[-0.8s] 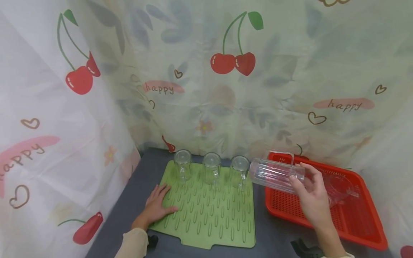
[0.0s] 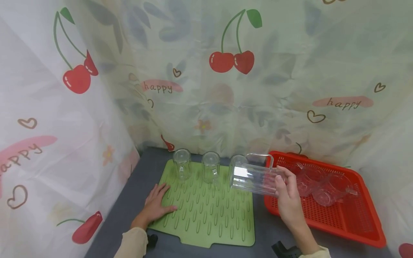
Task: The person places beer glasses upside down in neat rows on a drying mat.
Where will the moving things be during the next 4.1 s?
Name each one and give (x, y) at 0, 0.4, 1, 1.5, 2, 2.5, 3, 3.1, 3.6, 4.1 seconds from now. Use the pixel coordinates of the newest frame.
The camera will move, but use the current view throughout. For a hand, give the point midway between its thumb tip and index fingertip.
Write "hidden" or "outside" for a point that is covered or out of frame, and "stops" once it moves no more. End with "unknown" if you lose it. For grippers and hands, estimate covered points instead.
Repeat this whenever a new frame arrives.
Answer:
clear ribbed beer glass with handle: (256, 178) (245, 183) (231, 191) (225, 197) (224, 199) (223, 200) (220, 202) stops
right hand: (273, 171) (263, 172) (250, 177) (244, 182) (242, 184) (241, 186) (238, 187) (237, 187) stops

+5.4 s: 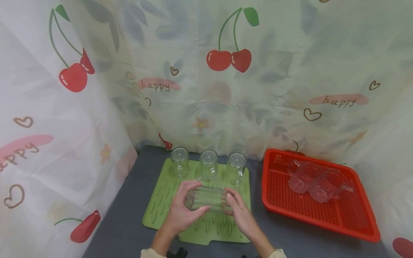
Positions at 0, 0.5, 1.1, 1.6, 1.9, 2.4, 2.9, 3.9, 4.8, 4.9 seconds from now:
clear ribbed beer glass with handle: (208, 199) (195, 191) (180, 192) (175, 192) (174, 191) stops
left hand: (206, 193) (195, 187) (182, 187) (181, 189) (181, 189) (181, 189) (181, 188) (173, 182) (169, 190) (169, 192)
right hand: (226, 187) (232, 187) (248, 185) (261, 180) (264, 179) (266, 180) (266, 181) (267, 182) (280, 177) (281, 177)

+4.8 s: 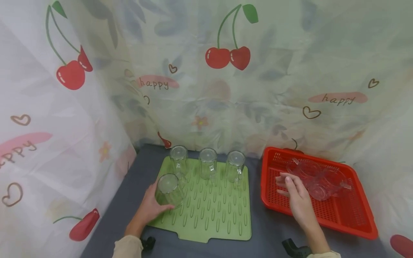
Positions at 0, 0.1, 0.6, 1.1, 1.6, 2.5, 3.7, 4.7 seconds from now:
left hand: (169, 188) (168, 191) (169, 196) stops
right hand: (279, 175) (280, 175) (283, 173) (290, 167) (293, 162) (295, 157) (294, 163) (293, 168)

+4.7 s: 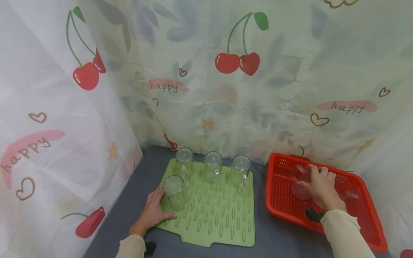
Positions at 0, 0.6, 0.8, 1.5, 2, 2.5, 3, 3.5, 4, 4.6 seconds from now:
clear ribbed beer glass with handle: (306, 183) (306, 183) (306, 182) (301, 179) (295, 178) (285, 178) (272, 179) (261, 184) (251, 188) (245, 192)
right hand: (300, 174) (301, 173) (302, 172) (299, 169) (297, 170) (288, 171) (279, 173) (269, 176) (261, 177) (256, 179)

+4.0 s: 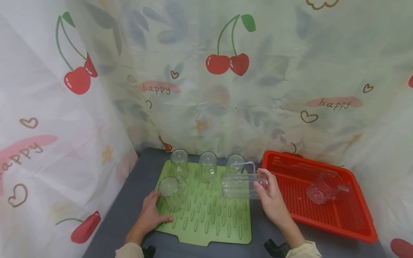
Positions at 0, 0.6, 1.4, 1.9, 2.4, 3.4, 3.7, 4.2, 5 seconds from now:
clear ribbed beer glass with handle: (244, 186) (239, 189) (230, 195) (222, 197) (219, 198) (217, 201) (217, 200) (218, 201) (210, 195)
left hand: (169, 201) (163, 197) (186, 187) (211, 195) (217, 200) (219, 200) (219, 199) (220, 197) (220, 195)
right hand: (254, 175) (250, 177) (242, 180) (235, 180) (231, 182) (228, 185) (228, 186) (232, 187) (248, 182)

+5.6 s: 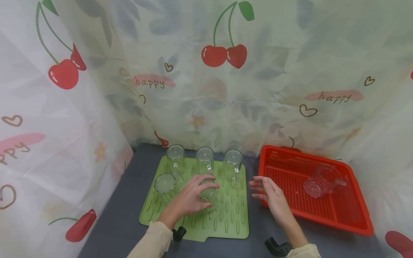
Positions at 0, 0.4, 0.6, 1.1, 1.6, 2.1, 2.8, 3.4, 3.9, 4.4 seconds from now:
left hand: (216, 194) (214, 195) (214, 195) (214, 194) (213, 190) (198, 183) (171, 180) (162, 186) (160, 191) (162, 194)
right hand: (256, 175) (257, 176) (258, 176) (261, 175) (272, 171) (286, 165) (298, 165) (310, 166) (317, 166) (319, 164)

